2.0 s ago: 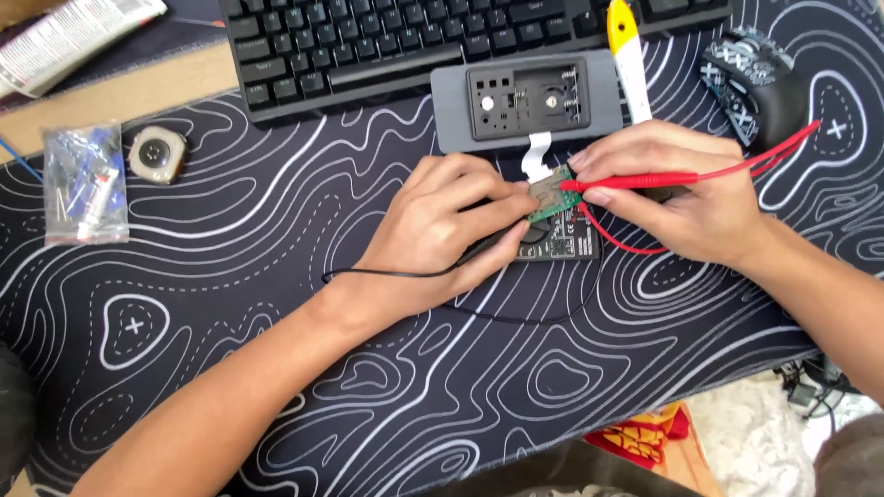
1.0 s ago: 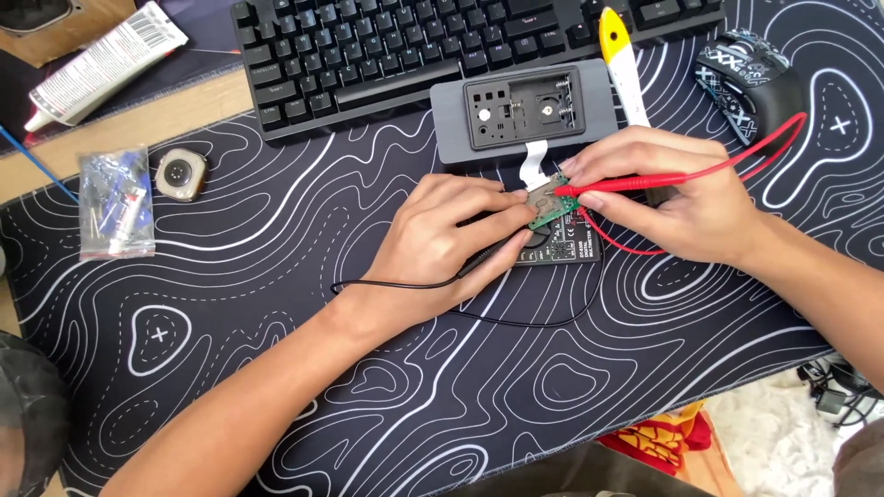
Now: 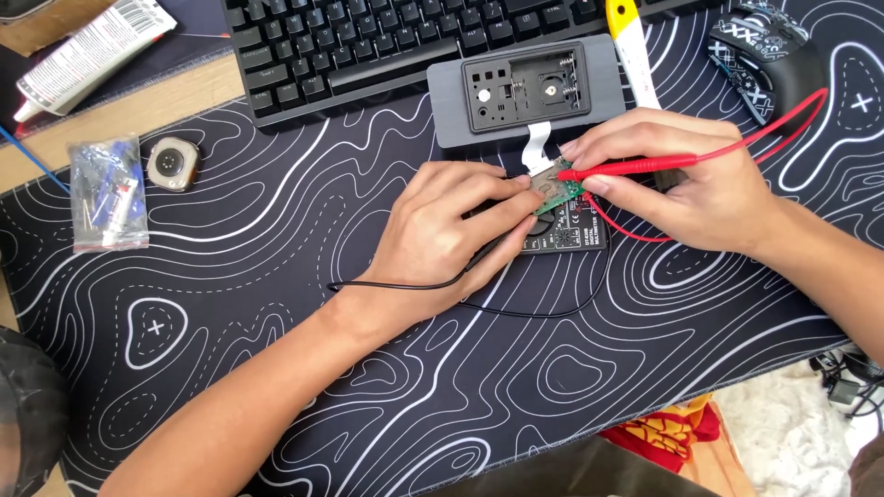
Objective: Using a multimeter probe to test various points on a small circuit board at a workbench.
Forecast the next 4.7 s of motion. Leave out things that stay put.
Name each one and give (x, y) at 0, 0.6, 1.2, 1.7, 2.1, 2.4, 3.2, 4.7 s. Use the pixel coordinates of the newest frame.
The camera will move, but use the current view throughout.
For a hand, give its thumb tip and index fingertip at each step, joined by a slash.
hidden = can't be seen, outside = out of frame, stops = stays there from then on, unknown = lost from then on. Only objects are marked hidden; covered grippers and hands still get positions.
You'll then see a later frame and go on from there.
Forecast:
red multimeter probe: (626, 167) (625, 165) (629, 167) (642, 172) (647, 168) stops
right hand: (586, 185)/(576, 166) (587, 185)/(574, 164) (589, 185)/(580, 163) (591, 190)/(586, 170) (599, 184)/(594, 167) stops

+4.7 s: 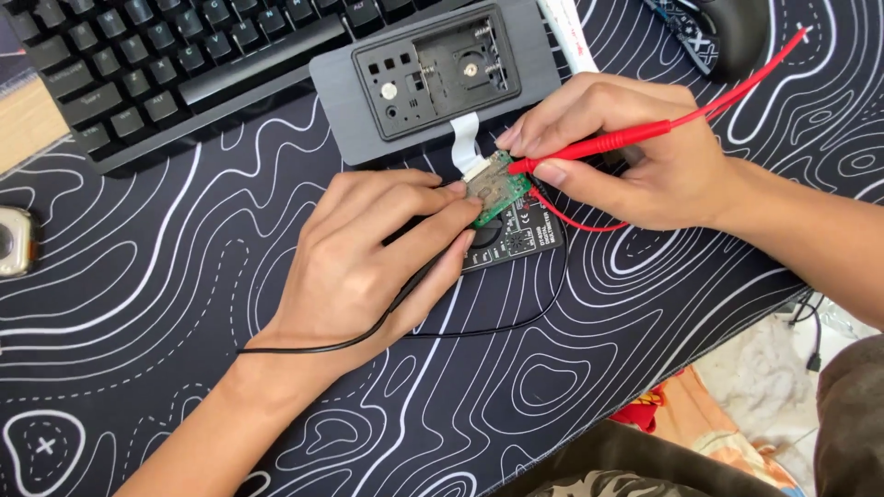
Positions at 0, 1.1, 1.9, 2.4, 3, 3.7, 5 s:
red multimeter probe: (588, 146) (588, 141) (582, 160) (582, 164) (577, 182) (574, 179) (571, 178)
black multimeter probe: (421, 273) (416, 269) (416, 239) (404, 238) stops
small green circuit board: (495, 186) (484, 189) (483, 185) (480, 186) stops
left hand: (470, 231)/(476, 208) (459, 228)/(468, 205) (453, 212)/(463, 195) (450, 214)/(461, 195) (447, 213)/(456, 197) (447, 218)/(455, 193) (452, 225)/(459, 198)
right hand: (538, 171)/(532, 155) (539, 159)/(537, 143) (529, 181)/(526, 165) (530, 183)/(523, 165) (529, 203)/(521, 178) (527, 202)/(515, 181) (532, 204)/(512, 182)

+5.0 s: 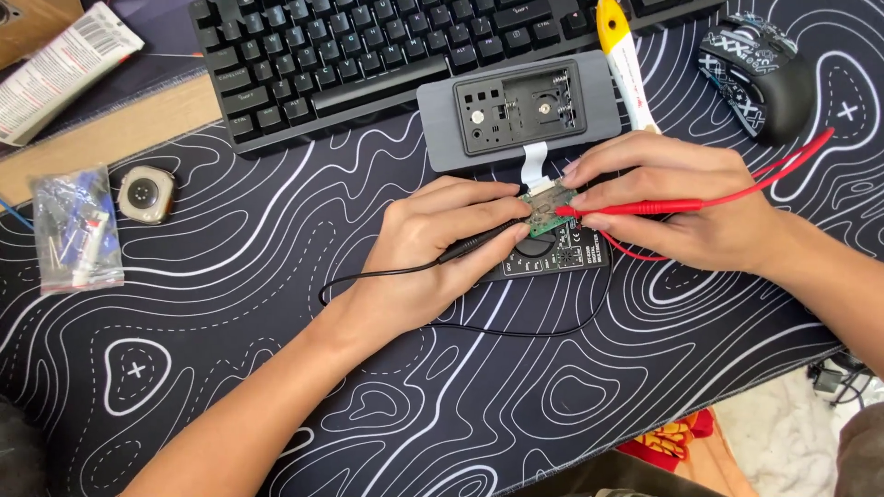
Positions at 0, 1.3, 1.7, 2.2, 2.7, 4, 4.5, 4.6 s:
right hand: (591, 227)/(576, 206) (591, 223)/(572, 205) (590, 222)/(573, 205) (589, 220)/(575, 204) (588, 220)/(583, 200) (583, 219)/(577, 201) (582, 213)/(580, 196) (583, 211)/(580, 195)

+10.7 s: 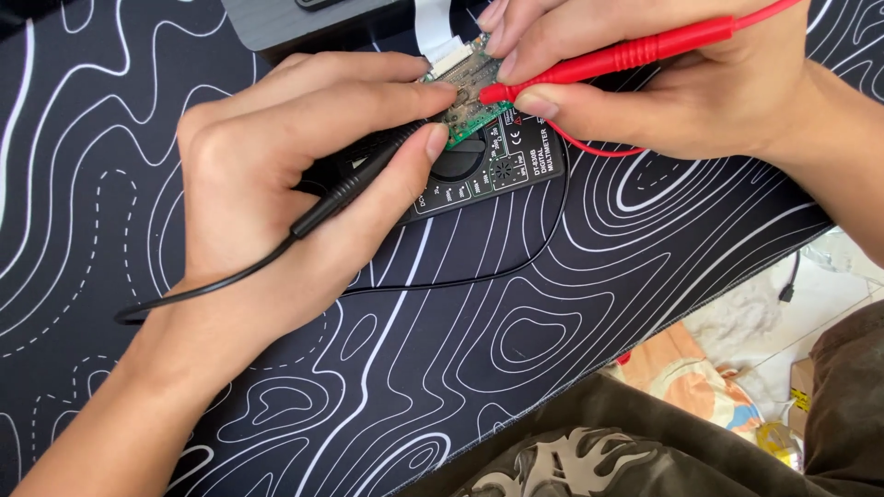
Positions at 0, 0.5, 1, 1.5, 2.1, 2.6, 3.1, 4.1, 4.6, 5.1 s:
red multimeter probe: (605, 61) (604, 58) (608, 56) (605, 54) (591, 38) (602, 46) (603, 47) (600, 33) (590, 30) (589, 29)
left hand: (438, 124)/(448, 97) (443, 119)/(451, 93) (433, 127)/(444, 102) (432, 131)/(436, 106) (437, 128)/(445, 100) (435, 129)/(443, 104) (432, 134)/(444, 105) (423, 130)/(431, 109) (419, 138)/(435, 102) (423, 142)/(438, 100)
right hand: (517, 101)/(508, 74) (520, 100)/(505, 73) (520, 93)/(509, 67) (522, 90)/(518, 69) (527, 81)/(517, 55) (525, 85)/(523, 59) (520, 83)/(522, 59) (516, 76)/(513, 48) (521, 75)/(505, 44) (520, 76)/(503, 48)

